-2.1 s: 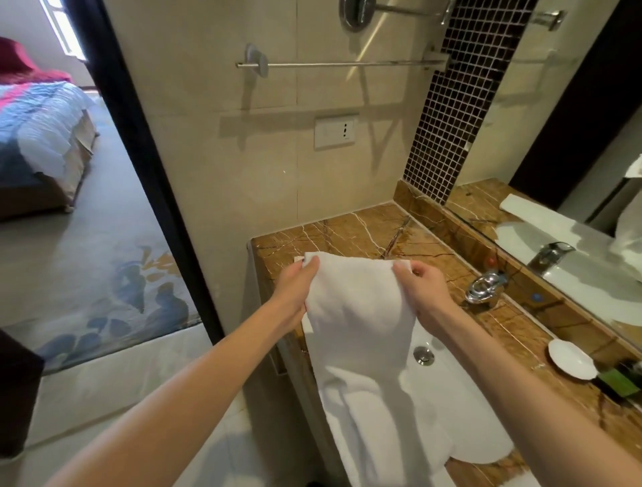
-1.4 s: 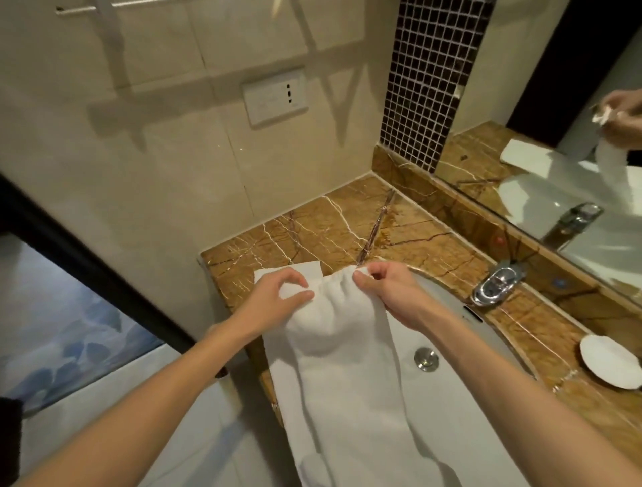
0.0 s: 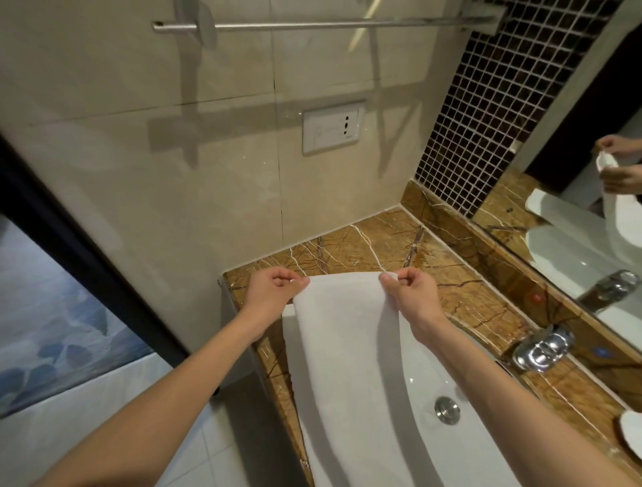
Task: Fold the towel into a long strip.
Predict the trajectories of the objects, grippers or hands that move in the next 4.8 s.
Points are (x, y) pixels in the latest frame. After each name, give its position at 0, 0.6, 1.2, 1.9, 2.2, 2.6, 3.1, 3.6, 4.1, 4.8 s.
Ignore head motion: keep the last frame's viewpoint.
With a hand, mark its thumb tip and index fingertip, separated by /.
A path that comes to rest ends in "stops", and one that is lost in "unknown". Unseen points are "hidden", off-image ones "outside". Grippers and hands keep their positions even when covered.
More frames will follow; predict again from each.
white towel: (356, 402) (342, 384) (350, 388) (357, 395) (375, 414) (383, 427) (373, 422) (406, 419) (398, 453) (389, 473)
left hand: (307, 281)/(302, 281) (288, 294)/(292, 294) (298, 301)/(293, 296) (301, 301)/(297, 292) (354, 367)/(353, 350) (349, 398)/(341, 357) (347, 400)/(337, 364) (355, 396)/(339, 360) (384, 432)/(378, 453) outside/(381, 472)
right hand: (379, 274)/(391, 281) (348, 293)/(360, 291) (357, 301)/(359, 307) (392, 326)/(387, 325) (408, 406)/(381, 385) (410, 421)/(395, 394) (398, 417)/(394, 409) (445, 445)/(447, 435) outside/(433, 472) outside

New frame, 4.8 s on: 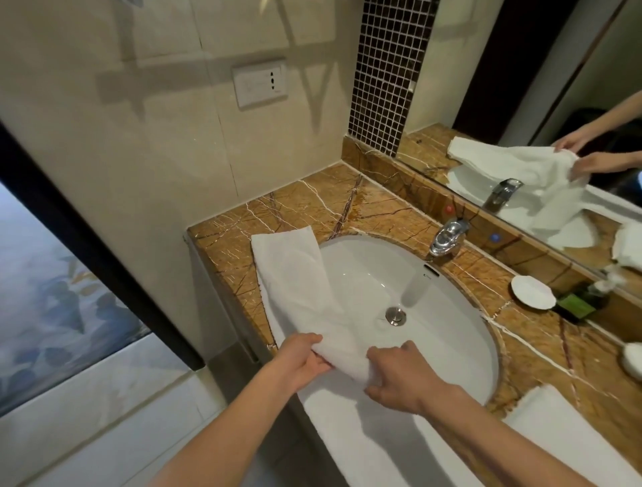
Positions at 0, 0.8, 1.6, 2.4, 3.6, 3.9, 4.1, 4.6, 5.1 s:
white towel: (331, 326) (341, 336) (330, 362) (347, 388) (358, 402) (361, 402) (358, 405) stops
left hand: (326, 341)/(328, 333) (329, 345)/(326, 335) (363, 413)/(363, 406) outside/(392, 465) outside/(398, 480) outside outside outside outside
right hand: (366, 380)/(372, 363) (393, 393)/(387, 374) (373, 476)/(369, 425) outside (449, 458)/(438, 447) (465, 454)/(470, 465) (471, 469)/(483, 461) outside outside

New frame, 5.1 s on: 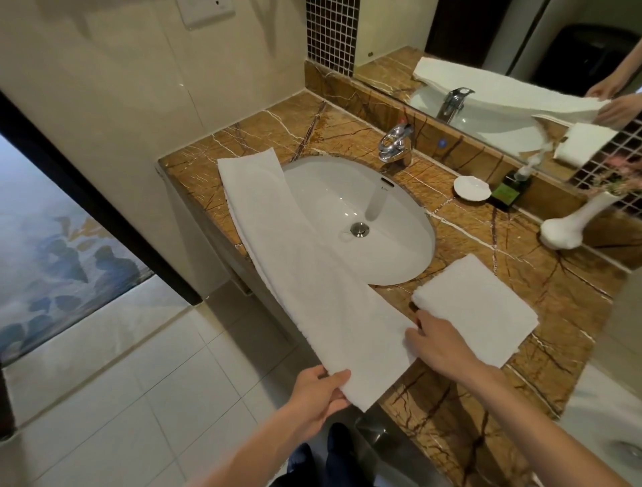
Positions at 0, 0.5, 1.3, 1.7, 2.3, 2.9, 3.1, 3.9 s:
white towel: (301, 269) (301, 270) (307, 268) (309, 256) (300, 249) (297, 246) (298, 248) (288, 242)
left hand: (349, 375)/(348, 371) (350, 372)/(343, 375) (316, 303)/(305, 275) (309, 257)/(294, 234) (298, 255)/(286, 233) (298, 254)/(287, 232) (298, 255)/(287, 233) (269, 226)/(255, 209)
right hand: (407, 327)/(413, 338) (412, 337)/(415, 339) (336, 298)/(333, 274) (329, 246)/(338, 243) (305, 247)/(308, 249) (307, 232)/(313, 227) (307, 240)/(313, 244) (299, 227)/(302, 227)

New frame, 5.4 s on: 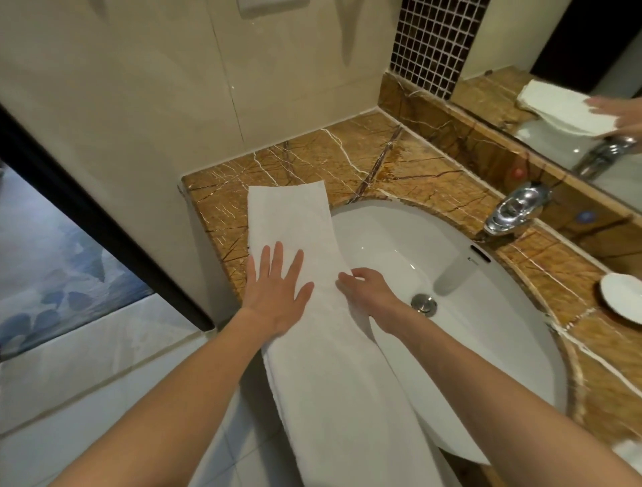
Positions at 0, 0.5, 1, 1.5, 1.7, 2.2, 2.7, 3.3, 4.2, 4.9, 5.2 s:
white towel: (323, 341) (358, 389) stops
white towel with embossed pattern: (630, 454) (630, 454) (630, 454) outside outside outside outside outside outside hidden hidden
left hand: (310, 280)/(298, 247) (386, 300)/(377, 258) outside/(624, 446) outside outside outside outside unknown
right hand: (338, 274)/(340, 279) (399, 287)/(401, 282) outside outside outside outside outside outside unknown

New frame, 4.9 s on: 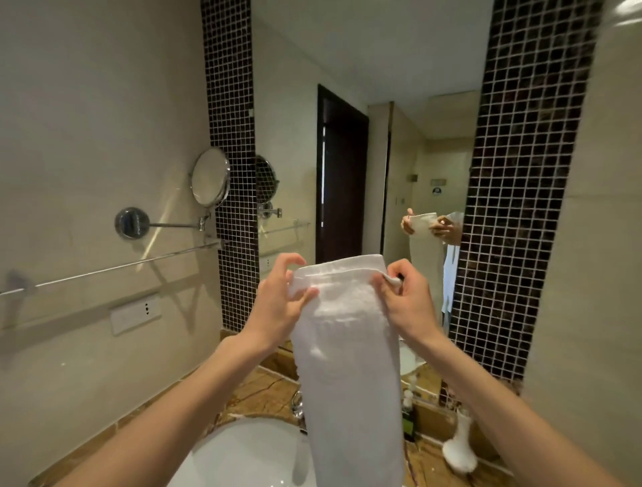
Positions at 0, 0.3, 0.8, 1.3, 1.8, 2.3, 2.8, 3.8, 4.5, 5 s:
white towel with embossed pattern: (353, 402) (361, 399) (373, 407) (365, 403) (354, 424) (354, 438) (361, 413) (306, 469) outside outside
left hand: (320, 288)/(308, 262) (323, 284)/(316, 274) (329, 278)/(324, 287) (322, 266)/(333, 283) (308, 277)/(300, 276) (294, 278)/(317, 292) (319, 257)/(341, 274) (217, 267)/(246, 279) (148, 365)/(173, 370) (121, 396)/(129, 411)
right hand: (371, 270)/(385, 285) (381, 273)/(393, 288) (389, 277)/(398, 291) (386, 277)/(395, 291) (378, 272)/(382, 276) (376, 276)/(369, 280) (398, 354)/(356, 353) (320, 342)/(308, 322) (225, 389)/(224, 391) (192, 385)/(193, 388)

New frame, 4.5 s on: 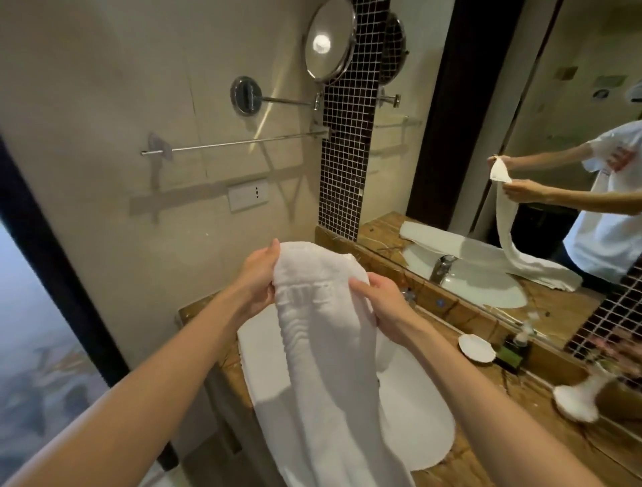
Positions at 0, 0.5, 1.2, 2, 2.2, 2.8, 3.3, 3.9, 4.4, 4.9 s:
white towel with embossed pattern: (336, 387) (303, 364) (279, 374) (276, 366) (274, 367) (286, 372) (310, 412) (318, 439) (314, 430) (317, 429)
left hand: (276, 242)/(298, 251) (244, 266)/(252, 280) (240, 312)/(242, 322) (245, 299)/(244, 308) (249, 300)/(239, 305) (259, 335)/(243, 320) (285, 384)/(273, 367) (316, 460)/(302, 450) outside/(329, 480) (315, 480)/(307, 469)
right hand: (348, 280)/(344, 282) (304, 270)/(304, 272) (286, 310)/(288, 312) (288, 298)/(289, 302) (286, 299)/(292, 301) (309, 355)/(313, 354) (332, 400)/(333, 390) (358, 434)/(368, 420) (376, 474)/(384, 475) (370, 473)/(382, 486)

